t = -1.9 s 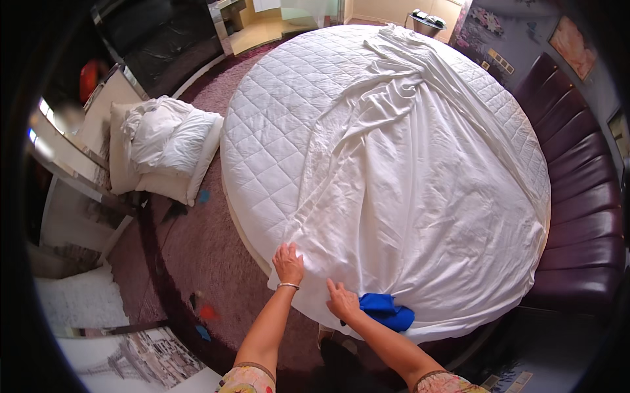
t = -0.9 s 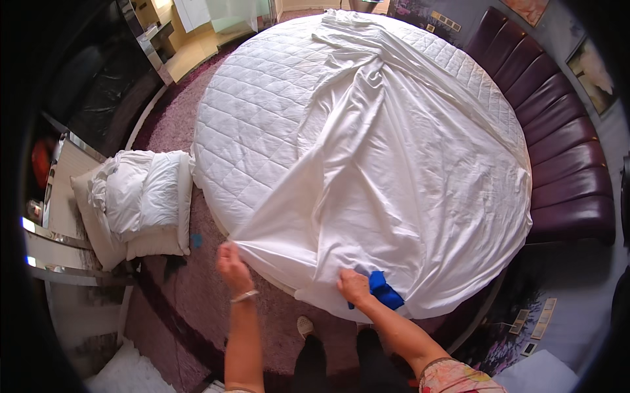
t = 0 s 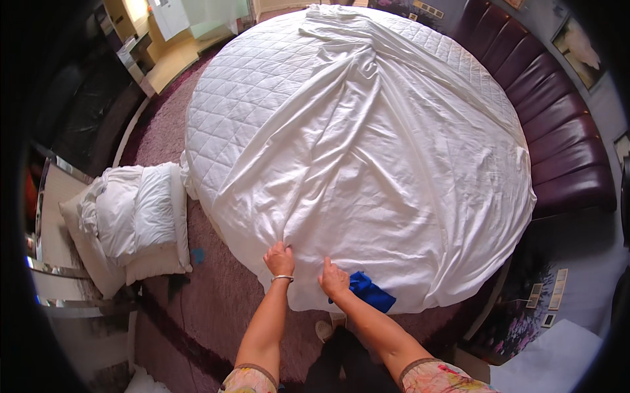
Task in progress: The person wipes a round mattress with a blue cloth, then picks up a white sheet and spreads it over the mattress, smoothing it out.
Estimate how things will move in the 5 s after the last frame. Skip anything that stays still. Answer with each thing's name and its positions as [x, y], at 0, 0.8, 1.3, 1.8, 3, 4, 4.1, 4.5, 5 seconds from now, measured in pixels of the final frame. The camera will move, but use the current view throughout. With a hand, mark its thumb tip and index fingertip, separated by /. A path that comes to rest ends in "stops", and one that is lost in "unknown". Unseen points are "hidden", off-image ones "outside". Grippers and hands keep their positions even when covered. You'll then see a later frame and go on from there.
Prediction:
white bed sheet: [379, 172] [378, 161] [365, 164] [340, 146] [340, 100] [383, 140] [385, 145] [387, 149] [379, 139]
blue cloth: [369, 293] [375, 294] [345, 290] [271, 253] [219, 200] [353, 235] [360, 235] [339, 250] [335, 245]
left hand: [291, 247]/[281, 245] [301, 265]/[296, 253] [273, 234]/[272, 231] [215, 208]/[214, 206] [205, 170]/[204, 168] [281, 273]/[296, 262] [288, 272]/[302, 260] [304, 200]/[302, 198] [305, 178]/[299, 183]
right hand: [319, 277]/[327, 262] [345, 277]/[350, 273] [300, 264]/[309, 255] [232, 224]/[236, 227] [222, 157]/[227, 161] [389, 210]/[394, 212] [391, 214]/[400, 213] [297, 224]/[311, 225] [300, 226]/[302, 232]

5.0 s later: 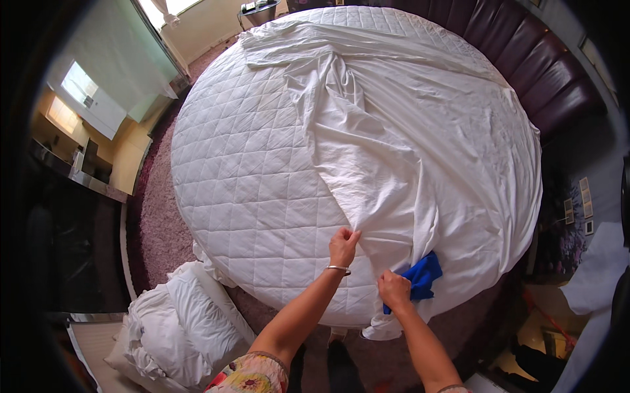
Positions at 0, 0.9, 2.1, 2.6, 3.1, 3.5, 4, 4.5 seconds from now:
white bed sheet: [413, 157] [409, 152] [392, 165] [352, 163] [319, 168] [295, 181] [319, 171] [317, 158]
blue cloth: [421, 277] [443, 286] [389, 295] [284, 332] [283, 331] [275, 358] [301, 345] [305, 284]
left hand: [359, 230]/[354, 236] [359, 253]/[351, 240] [256, 248]/[259, 245] [271, 320]/[273, 304] [233, 311]/[240, 307] [223, 315]/[232, 314] [244, 338]/[247, 336] [258, 354]/[258, 349]
right hand: [381, 278]/[385, 281] [449, 264]/[452, 268] [341, 294]/[347, 294] [266, 290]/[268, 297] [245, 338]/[255, 326] [244, 363]/[249, 360] [266, 327]/[274, 326] [276, 289]/[282, 286]

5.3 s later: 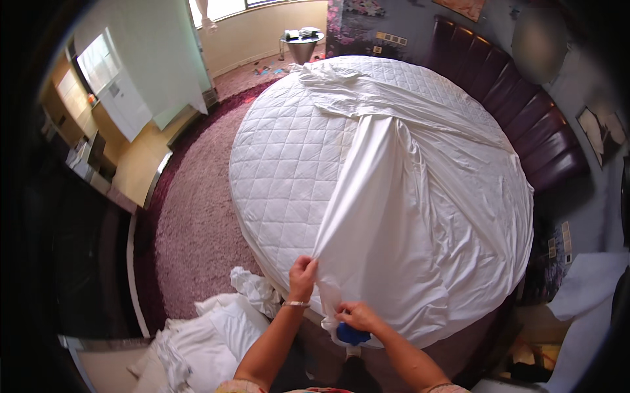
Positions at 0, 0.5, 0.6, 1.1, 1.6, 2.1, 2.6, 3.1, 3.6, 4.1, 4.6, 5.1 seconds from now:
white bed sheet: [418, 211] [398, 195] [396, 194] [408, 194] [374, 183] [353, 149] [318, 131] [325, 132] [316, 109] [313, 112] [289, 90] [298, 99]
blue cloth: [352, 333] [322, 257] [319, 256] [314, 271] [297, 239] [295, 198] [248, 161] [247, 157] [265, 127] [251, 119] [242, 104] [257, 124]
left hand: [316, 261]/[316, 265] [296, 273]/[294, 274] [293, 263]/[292, 263] [314, 197]/[314, 202] [248, 181]/[250, 186] [244, 193]/[241, 193] [258, 131]/[260, 138] [263, 117]/[262, 122] [241, 122]/[239, 125] [264, 117]/[260, 125] [238, 87]/[237, 91] [224, 105]/[221, 106]
right hand: [335, 312]/[338, 311] [308, 234]/[311, 233] [303, 230]/[306, 231] [292, 249]/[300, 251] [280, 205]/[287, 209] [296, 158]/[301, 160] [236, 144]/[240, 147] [252, 137]/[257, 144] [272, 106]/[276, 110] [232, 115]/[234, 118] [253, 94]/[254, 99] [268, 111]/[271, 111]

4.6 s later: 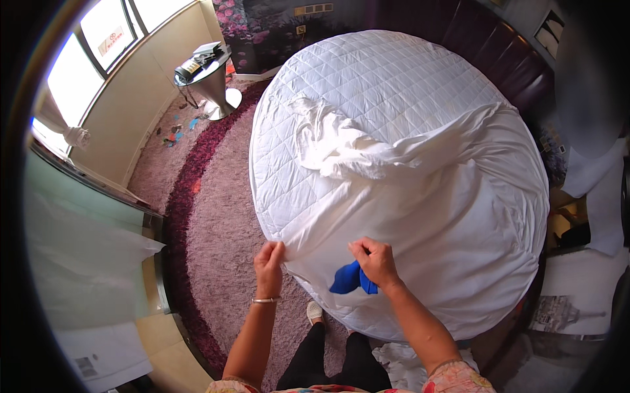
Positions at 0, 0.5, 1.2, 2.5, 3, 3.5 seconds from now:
white bed sheet: [418, 211] [433, 214] [428, 223] [374, 152] [352, 130] [362, 117]
blue cloth: [352, 279] [360, 265] [351, 294] [284, 140] [247, 146] [258, 125]
left hand: [281, 245]/[287, 252] [307, 295]/[302, 300] [337, 253]/[333, 258] [263, 115]/[269, 116] [243, 124]/[245, 127] [268, 95]/[265, 97]
right hand: [346, 247]/[351, 250] [347, 233]/[349, 229] [334, 262]/[338, 255] [289, 98]/[291, 84] [259, 109]/[264, 117] [242, 103]/[247, 107]

